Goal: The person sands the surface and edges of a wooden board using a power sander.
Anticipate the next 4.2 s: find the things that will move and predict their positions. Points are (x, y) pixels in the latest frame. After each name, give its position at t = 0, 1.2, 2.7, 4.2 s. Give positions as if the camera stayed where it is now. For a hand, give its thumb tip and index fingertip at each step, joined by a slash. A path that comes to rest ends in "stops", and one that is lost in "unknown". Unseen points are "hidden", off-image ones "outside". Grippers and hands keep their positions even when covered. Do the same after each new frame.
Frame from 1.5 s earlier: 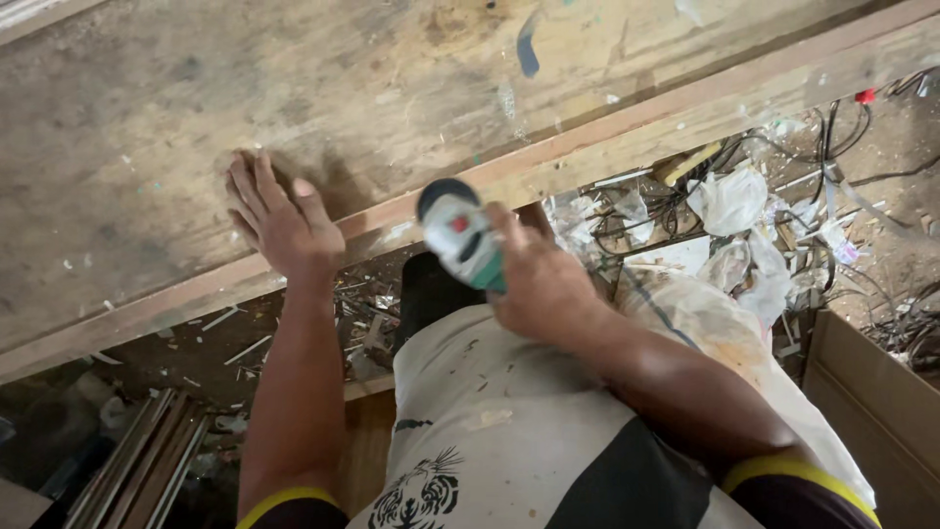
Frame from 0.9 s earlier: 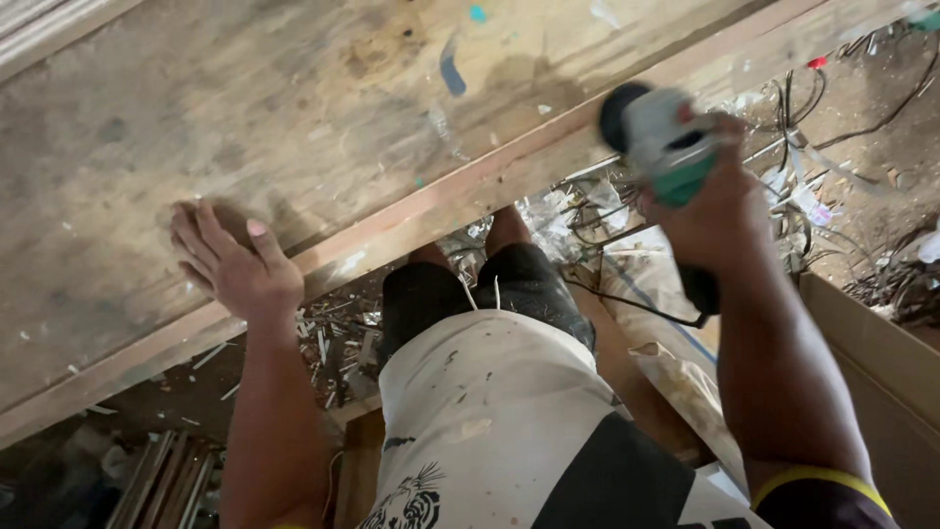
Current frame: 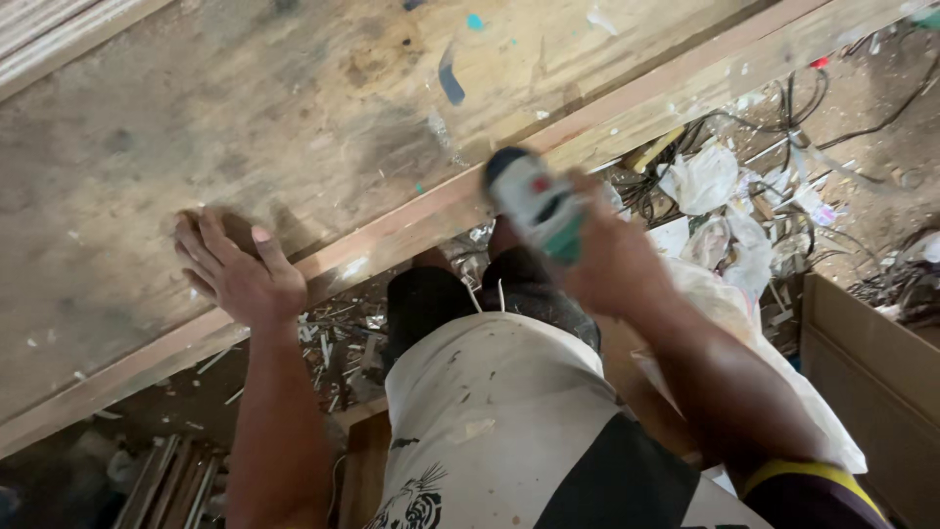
left hand: (256, 229)/(207, 210) (422, 238)/(378, 199) (321, 235)/(261, 212) (338, 242)/(282, 216)
right hand: (538, 256)/(570, 179) (695, 212)/(768, 139) (550, 276)/(551, 194) (603, 232)/(647, 157)

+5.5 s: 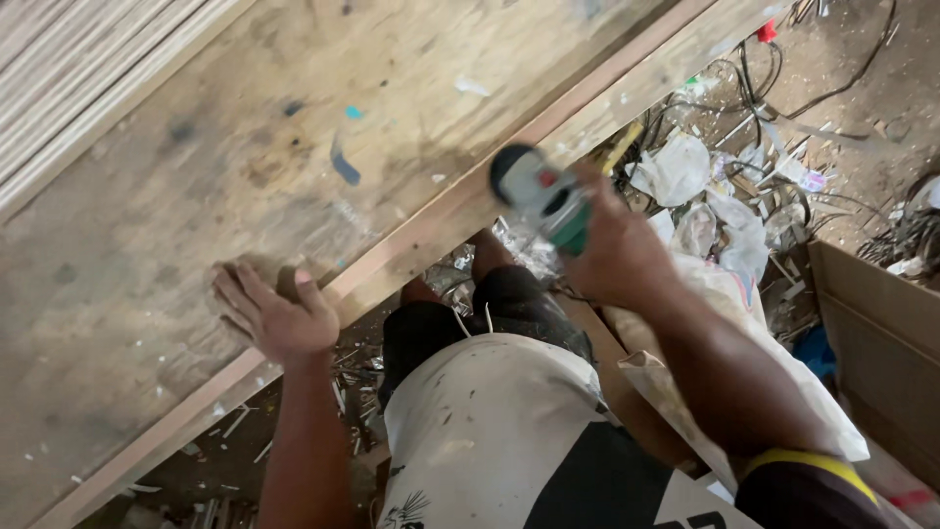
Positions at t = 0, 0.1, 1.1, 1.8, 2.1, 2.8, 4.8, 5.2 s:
long thin wooden strip: (316, 306) (315, 305) (315, 304) (323, 303) (309, 309) (308, 310) (336, 250) (330, 255)
left hand: (304, 271)/(238, 263) (304, 269)/(237, 263) (307, 269)/(240, 261) (363, 262)/(330, 242) (334, 299)/(321, 285) (308, 268)/(238, 257) (208, 359)/(162, 392) (144, 383)/(146, 400)
right hand: (552, 251)/(570, 177) (592, 219)/(615, 139) (518, 291)/(510, 208) (685, 144)/(761, 63) (630, 218)/(684, 139) (472, 328)/(452, 253) (700, 287)/(803, 204) (665, 311)/(746, 232)

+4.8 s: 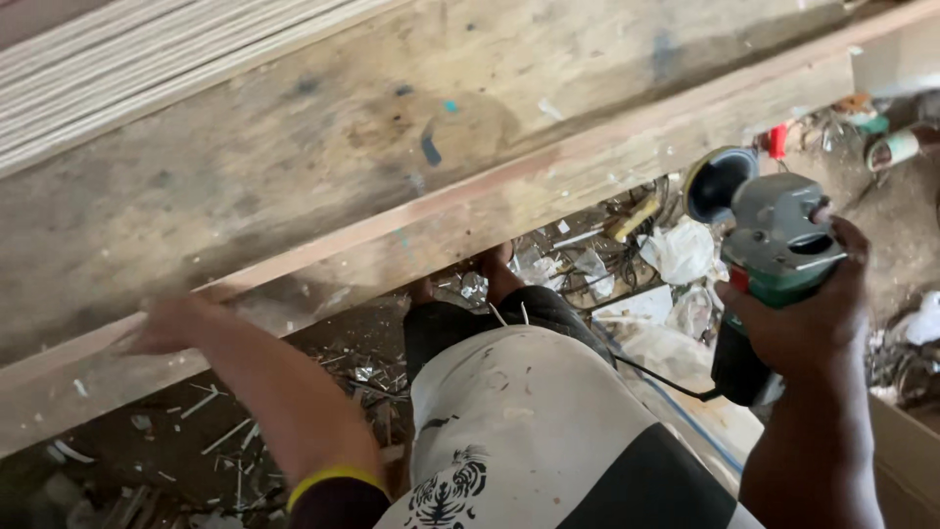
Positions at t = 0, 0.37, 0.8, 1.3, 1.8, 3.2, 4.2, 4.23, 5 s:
long thin wooden strip: (367, 229) (359, 234) (360, 244) (355, 232) (350, 239) (355, 235) (371, 232) (374, 233) (359, 237)
left hand: (220, 297)/(163, 318) (151, 303)/(144, 323) (86, 320)/(85, 329) (302, 200)/(245, 183) (305, 204)/(243, 185) (307, 200)/(243, 182) (301, 194)/(244, 176) (303, 193)/(244, 176) (299, 195)/(236, 181)
right hand: (725, 289)/(828, 223) (690, 307)/(773, 246) (602, 307)/(651, 244) (460, 304)/(465, 226) (522, 265)/(541, 193) (538, 254)/(571, 186) (750, 172)/(788, 112) (765, 167)/(807, 107) (611, 219)/(627, 146)

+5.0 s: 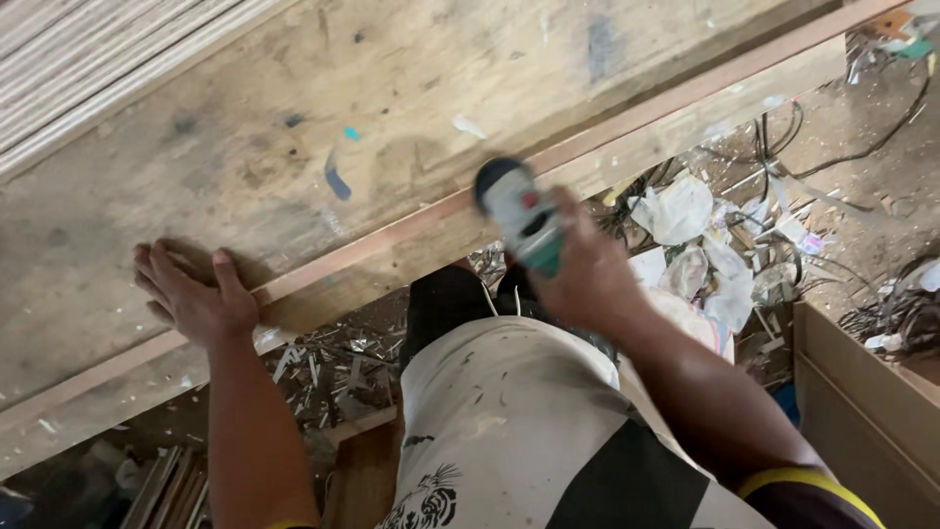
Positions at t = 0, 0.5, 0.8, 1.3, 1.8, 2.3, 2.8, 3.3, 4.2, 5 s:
long thin wooden strip: (294, 281) (297, 281) (305, 280) (312, 274) (308, 272) (314, 272) (310, 275) (320, 265) (351, 257) (372, 248)
left hand: (218, 254)/(151, 246) (215, 257)/(157, 250) (290, 226)/(233, 213) (328, 188)/(254, 183) (305, 195)/(259, 180) (318, 192)/(257, 185) (316, 188)/(253, 184) (316, 187)/(256, 182) (327, 185)/(267, 180) (505, 132)/(429, 102)
right hand: (535, 273)/(553, 190) (603, 247)/(623, 181) (768, 172)/(834, 111) (583, 259)/(607, 185) (491, 304)/(478, 225) (673, 207)/(738, 135) (559, 272)/(563, 193) (676, 216)/(725, 137) (829, 150)/(886, 70) (696, 213)/(712, 120)

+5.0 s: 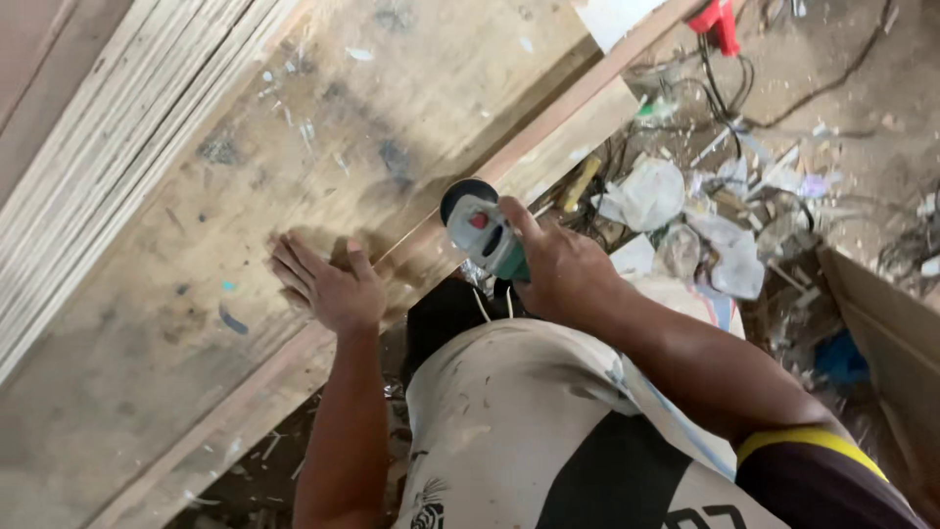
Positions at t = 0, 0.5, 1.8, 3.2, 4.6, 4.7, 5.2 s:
long thin wooden strip: (257, 382) (270, 369) (315, 337) (326, 331) (342, 318) stops
left hand: (357, 243)/(288, 238) (362, 243)/(289, 239) (405, 181)/(331, 183) (408, 183)/(334, 189) (414, 185)/(339, 184) (415, 184)/(340, 184) (409, 189)/(338, 186)
right hand: (518, 285)/(505, 202) (620, 195)/(656, 109) (744, 87)/outside (788, 54)/outside (719, 109)/(735, 53) (776, 76)/outside (744, 104)/(774, 11)

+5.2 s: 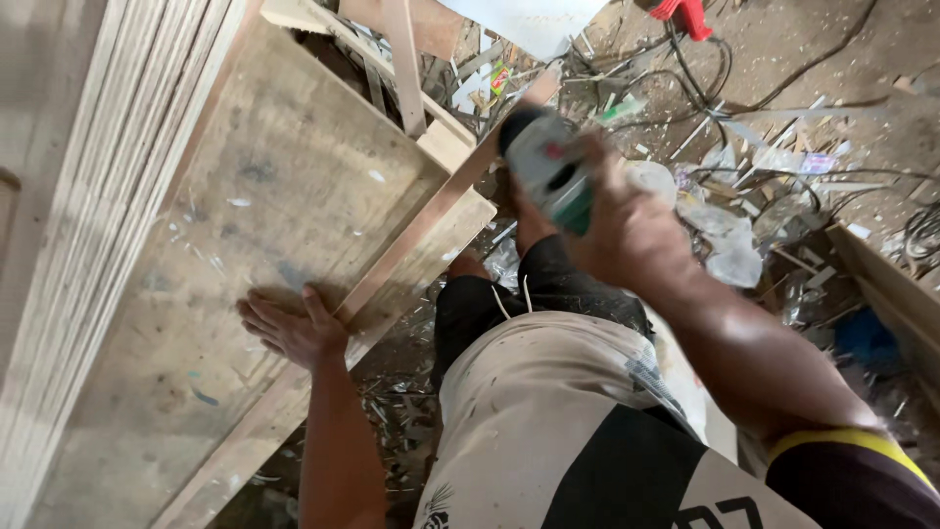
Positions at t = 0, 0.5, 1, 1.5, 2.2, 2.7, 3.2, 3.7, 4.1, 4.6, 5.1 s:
long thin wooden strip: (253, 417) (251, 417) (248, 414) (249, 417) (246, 422) (254, 418) (294, 395) (334, 359) (320, 353) (338, 330) (345, 319)
left hand: (310, 288)/(248, 294) (305, 287)/(246, 294) (305, 287)/(246, 294) (310, 287)/(247, 295) (303, 286)/(245, 295) (303, 285)/(245, 294) (473, 207)/(453, 183) (495, 172)/(486, 152) (501, 165)/(482, 154) (502, 166)/(485, 150) (503, 179)/(480, 149)
right hand: (553, 230)/(570, 143) (562, 231)/(575, 135) (561, 225)/(577, 127) (518, 281)/(514, 205) (603, 185)/(626, 97) (533, 254)/(504, 181) (684, 142)/(745, 46) (678, 151)/(650, 81) (666, 135)/(632, 54) (661, 130)/(626, 52) (674, 152)/(639, 76)

